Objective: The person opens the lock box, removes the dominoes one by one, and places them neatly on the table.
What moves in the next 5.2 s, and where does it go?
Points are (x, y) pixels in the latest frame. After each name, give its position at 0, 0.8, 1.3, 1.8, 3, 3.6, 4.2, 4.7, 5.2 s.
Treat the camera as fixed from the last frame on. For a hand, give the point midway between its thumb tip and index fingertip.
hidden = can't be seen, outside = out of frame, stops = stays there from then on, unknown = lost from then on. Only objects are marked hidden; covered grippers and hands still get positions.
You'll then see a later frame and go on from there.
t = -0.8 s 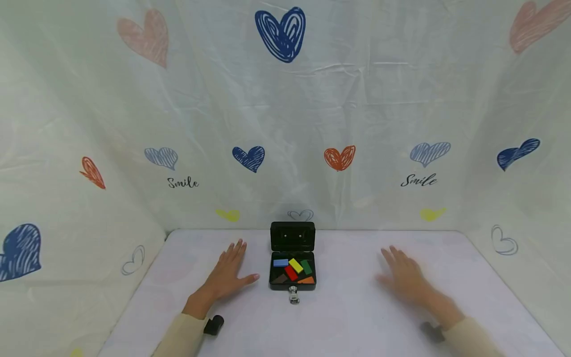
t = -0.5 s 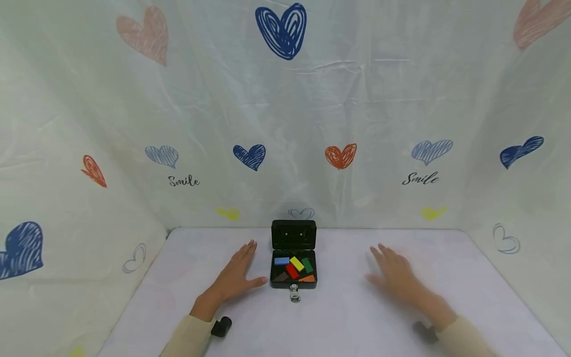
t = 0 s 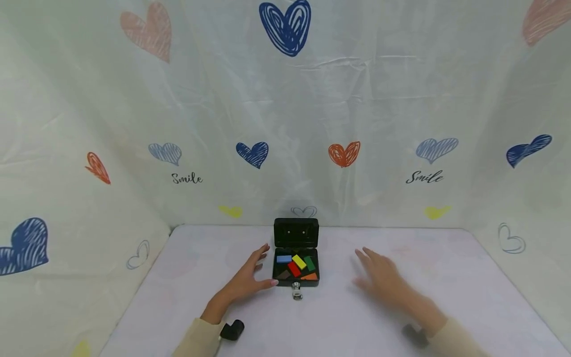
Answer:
brown domino: (284, 275) (284, 275) (284, 275) (284, 275) (284, 275) (285, 273) (297, 268) (310, 267) (325, 264)
right hand: (354, 267) (334, 271) (328, 273) (316, 272) (281, 275) (283, 277) (297, 272) (311, 272) (325, 270)

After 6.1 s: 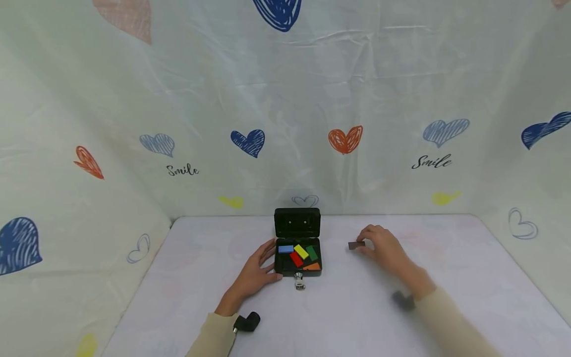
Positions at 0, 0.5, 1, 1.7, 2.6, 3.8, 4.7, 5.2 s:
brown domino: (357, 245) (365, 241) stops
right hand: (358, 249) (366, 244) (368, 244) (364, 241) (317, 250) (284, 254) stops

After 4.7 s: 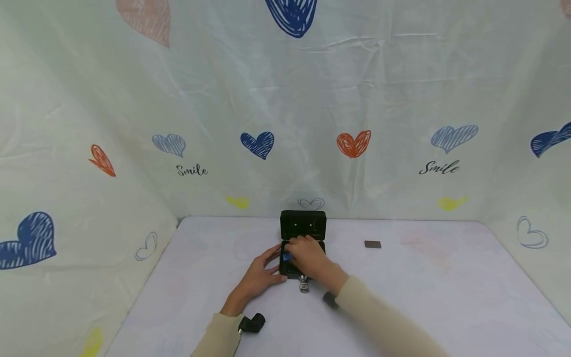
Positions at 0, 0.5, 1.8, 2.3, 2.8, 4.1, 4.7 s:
light blue domino: (288, 256) (289, 258) (342, 251) (364, 254) (376, 253) stops
right hand: (285, 258) (286, 258) (340, 256) (363, 258) (375, 256) (373, 255) (362, 256)

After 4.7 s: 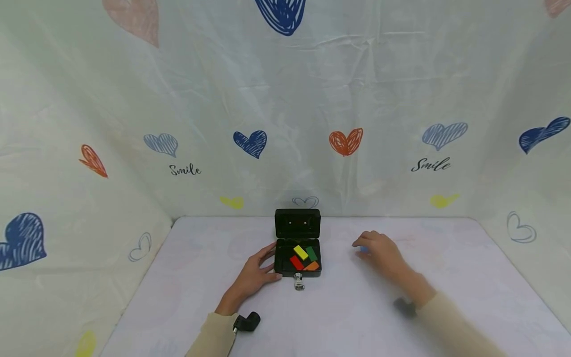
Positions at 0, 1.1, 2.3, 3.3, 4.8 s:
red domino: (297, 263) (297, 263) (293, 260) (305, 254) (369, 255)
right hand: (355, 253) (297, 263) (290, 263) (299, 259) (364, 259)

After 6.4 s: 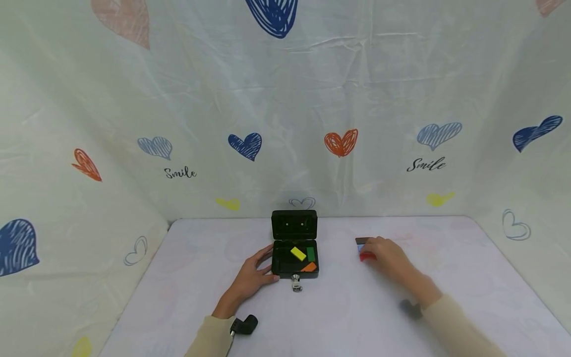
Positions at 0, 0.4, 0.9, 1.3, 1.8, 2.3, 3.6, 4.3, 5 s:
yellow domino: (298, 254) (298, 254) (298, 254) (298, 254) (298, 254) (297, 254) (295, 256) (295, 254) (324, 248)
right hand: (363, 258) (345, 261) (318, 264) (305, 263) (296, 260) (292, 260) (292, 259) (292, 258) (320, 254)

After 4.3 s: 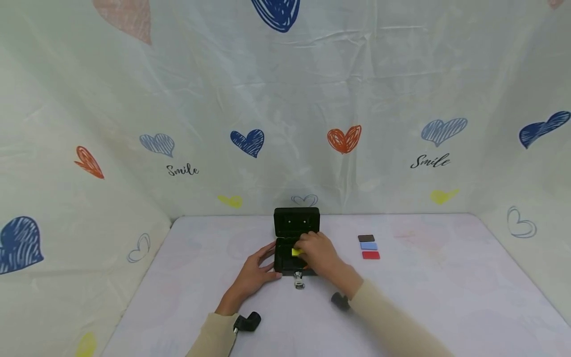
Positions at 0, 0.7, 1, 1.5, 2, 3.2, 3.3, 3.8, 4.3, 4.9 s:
yellow domino: (298, 252) (327, 246) (345, 249) (370, 256) (374, 264) stops
right hand: (294, 256) (323, 252) (342, 255) (367, 260) (372, 268) (371, 268) (371, 267) (357, 264) (325, 264) (307, 267)

